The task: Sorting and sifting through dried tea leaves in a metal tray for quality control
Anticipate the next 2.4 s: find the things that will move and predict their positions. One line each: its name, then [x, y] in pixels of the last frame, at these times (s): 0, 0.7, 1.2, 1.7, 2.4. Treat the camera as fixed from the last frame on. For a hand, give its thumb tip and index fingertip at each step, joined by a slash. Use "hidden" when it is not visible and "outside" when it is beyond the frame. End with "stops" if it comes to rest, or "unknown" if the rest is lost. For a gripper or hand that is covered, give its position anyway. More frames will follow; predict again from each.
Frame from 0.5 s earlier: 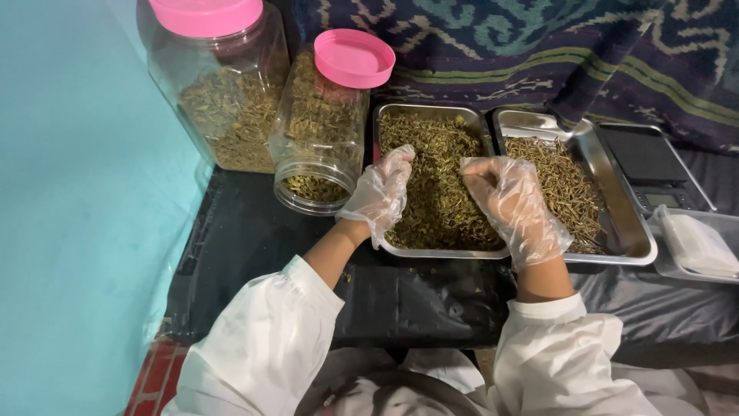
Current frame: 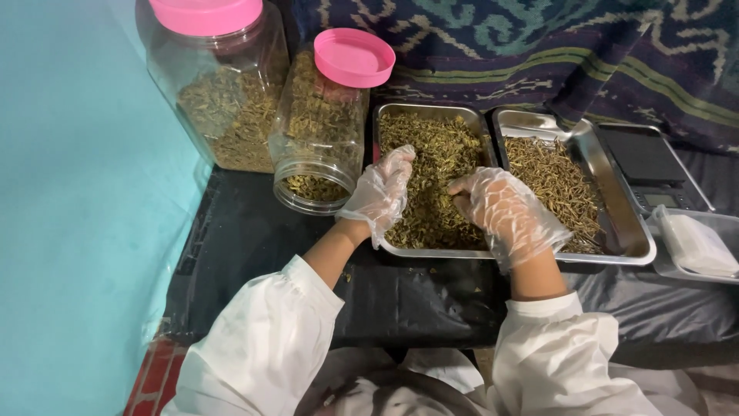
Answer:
right hand: [459, 198]/[450, 188] [465, 190]/[461, 176] [461, 194]/[450, 185] [458, 190]/[449, 186] [448, 190]/[454, 155]

